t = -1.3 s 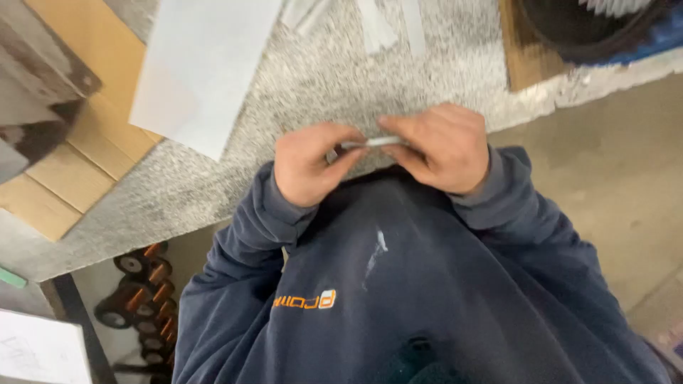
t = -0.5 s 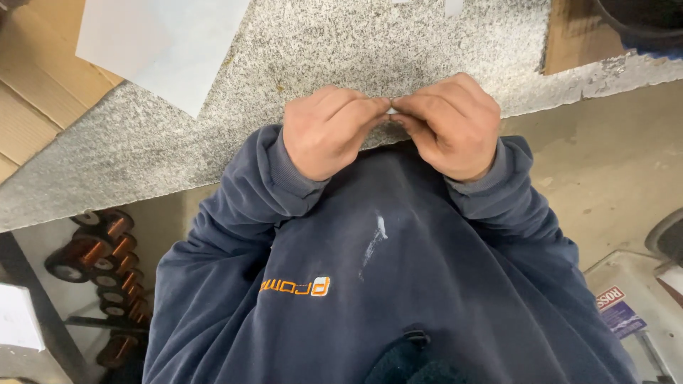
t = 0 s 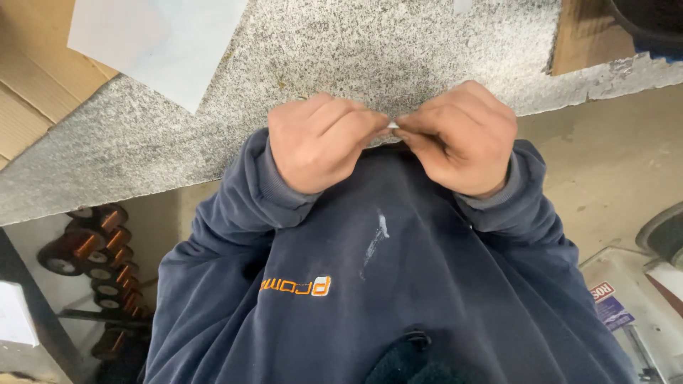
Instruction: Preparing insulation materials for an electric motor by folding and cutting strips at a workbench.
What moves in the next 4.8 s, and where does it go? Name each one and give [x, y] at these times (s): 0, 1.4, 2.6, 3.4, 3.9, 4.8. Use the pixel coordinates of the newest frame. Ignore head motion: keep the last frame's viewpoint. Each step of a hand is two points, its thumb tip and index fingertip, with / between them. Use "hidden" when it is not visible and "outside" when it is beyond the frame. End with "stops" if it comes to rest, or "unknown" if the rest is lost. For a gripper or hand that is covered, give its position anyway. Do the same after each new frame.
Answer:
white insulation strip: [393, 126] [396, 133] outside hidden hidden hidden
white insulation strip: [463, 5] [463, 5] outside [441, 121] [442, 116] [467, 115]
left hand: [379, 125]/[381, 116] [378, 146]/[381, 127] outside [409, 119]/[410, 95] [411, 121]/[413, 103] [405, 145]/[414, 143]
right hand: [405, 124]/[409, 118] [409, 138]/[416, 118] [502, 18]/[518, 16] [418, 128]/[432, 105] [423, 121]/[433, 101] [433, 149]/[440, 142]

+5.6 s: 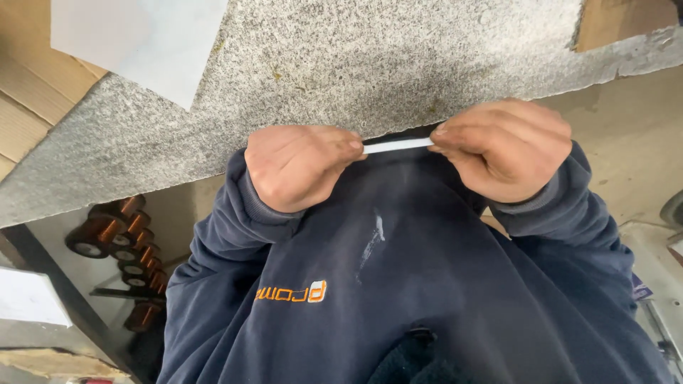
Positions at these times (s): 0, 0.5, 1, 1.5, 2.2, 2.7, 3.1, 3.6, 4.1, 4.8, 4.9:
white insulation strip: [396, 145] [389, 133] [406, 103] [370, 123] [387, 120] [388, 120] [387, 119] [389, 131] [393, 132] [402, 146] [402, 147]
left hand: [351, 151]/[353, 147] [341, 132]/[328, 136] [382, 134]/[371, 123] [357, 133]/[363, 105] [369, 130]/[371, 115] [381, 130]/[381, 107] [382, 126]/[380, 109] [384, 137]/[380, 128] [382, 136]/[380, 127] [373, 144]/[371, 135] [370, 145]/[369, 139]
right hand: [436, 137]/[444, 132] [431, 127]/[460, 123] [416, 105]/[416, 74] [371, 125]/[382, 108] [397, 124]/[400, 108] [392, 122]/[399, 110] [399, 118]/[400, 113] [406, 124]/[405, 121] [406, 128]/[405, 125] [435, 140]/[438, 135] [437, 141]/[441, 134]

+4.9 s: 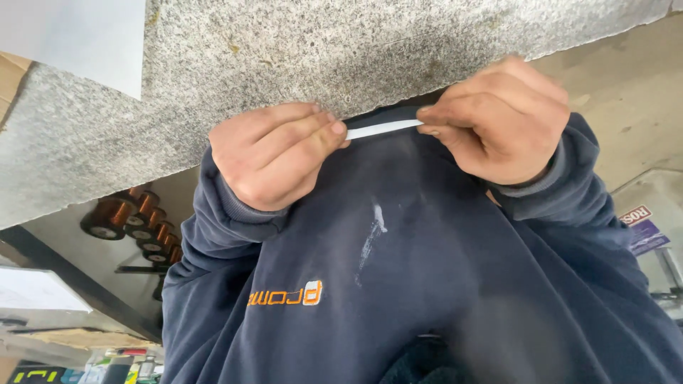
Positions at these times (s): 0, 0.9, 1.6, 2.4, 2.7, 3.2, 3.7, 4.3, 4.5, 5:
white insulation strip: [381, 129] [398, 160] [358, 148] outside outside outside outside hidden hidden hidden
white insulation strip: hidden hidden hidden hidden hidden hidden [407, 105] [319, 100] [350, 111] [360, 96]
bunch of flat white insulation strips: outside outside outside outside outside [425, 46] [446, 34] outside outside outside
left hand: [339, 131]/[336, 124] [370, 165]/[372, 148] [345, 168]/[343, 143] [272, 1]/[229, 26] outside [374, 95]/[417, 69] [370, 116]/[379, 91] [300, 106]/[290, 90] [334, 111]/[327, 97] [346, 107]/[349, 89]
right hand: [425, 115]/[429, 108] [418, 158]/[430, 149] [375, 157]/[373, 138] [414, 16]/outside [421, 82]/[453, 9] [465, 122]/[458, 113] [458, 79]/[484, 63] [425, 48]/[424, 27] [365, 121]/[355, 91] [373, 105]/[373, 81]

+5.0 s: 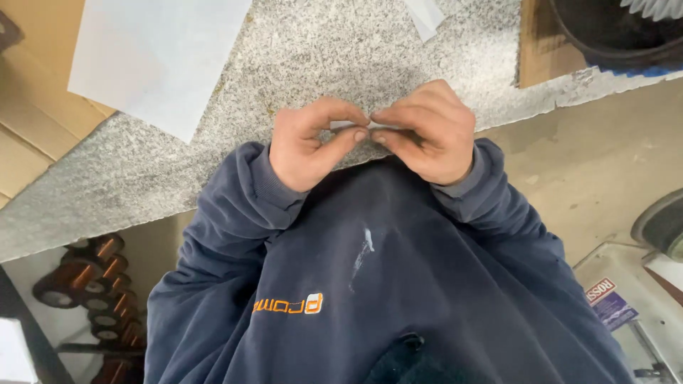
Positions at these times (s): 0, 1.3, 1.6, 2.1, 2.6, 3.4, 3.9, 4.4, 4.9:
white insulation strip: [369, 125] [374, 150] [367, 164] [374, 166] [368, 153] [376, 177] [374, 125] [361, 134] [361, 126]
left hand: [359, 131]/[362, 118] [366, 153]/[363, 141] [345, 162]/[345, 153] [344, 162]/[340, 150] [343, 166]/[335, 156] [339, 181]/[343, 168] [349, 150]/[346, 134] [347, 143]/[344, 128] [347, 136]/[348, 119]
right hand: [377, 135]/[380, 114] [383, 151]/[384, 143] [390, 169]/[391, 155] [413, 169]/[415, 158] [410, 161]/[416, 139] [416, 175]/[418, 162] [381, 125]/[378, 111] [361, 137]/[364, 117] [371, 136]/[371, 116]

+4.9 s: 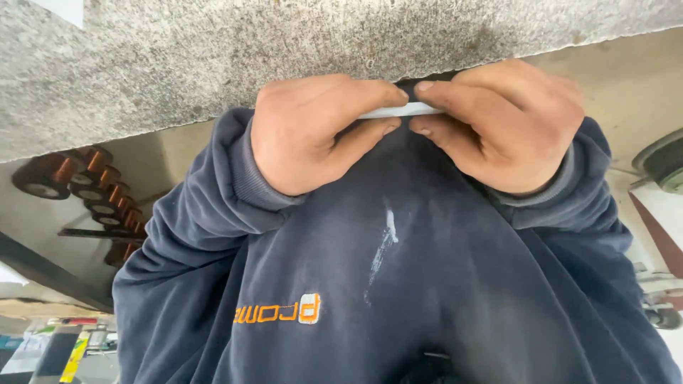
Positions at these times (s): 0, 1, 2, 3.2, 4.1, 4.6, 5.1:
white insulation strip: [411, 109] [405, 126] [423, 161] [424, 125] outside hidden hidden
white insulation strip: hidden hidden hidden hidden hidden outside [527, 77]
left hand: [385, 124]/[392, 101] [395, 137]/[389, 119] [380, 164]/[367, 146] [388, 142]/[408, 118] outside unknown
right hand: [422, 118]/[432, 92] [414, 124]/[419, 105] [480, 172]/[489, 149] [419, 143]/[439, 114] outside [572, 18]/outside [508, 116]/[541, 97]

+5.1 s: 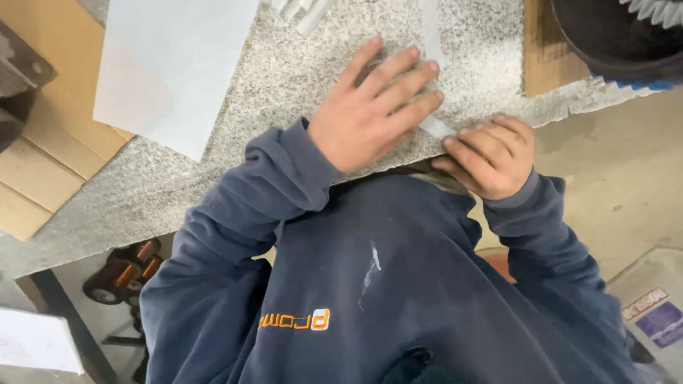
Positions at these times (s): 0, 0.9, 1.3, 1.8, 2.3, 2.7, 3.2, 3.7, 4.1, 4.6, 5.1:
white insulation strip: [432, 126] [399, 156] [397, 152] [394, 146] [391, 159] [380, 175] [377, 172] [363, 150] [368, 157] [381, 125] [375, 148]
left hand: [402, 128]/[435, 91] [398, 162]/[398, 158] [387, 160]/[385, 136] [386, 153]/[382, 139] [376, 161]/[375, 153] [346, 175]/[349, 170] [343, 170]/[334, 168] [345, 161]/[338, 150] [355, 161]/[351, 143] [357, 146]/[347, 131] [371, 158]/[372, 128]
right hand: [441, 156]/[450, 138] [411, 162]/[417, 152] [399, 164]/[412, 145] [400, 150]/[401, 136] [399, 157]/[398, 148] [406, 171]/[404, 162] [413, 166]/[416, 157] [382, 152]/[386, 130] [388, 157]/[387, 145] [396, 147]/[396, 123] [397, 147]/[394, 136]

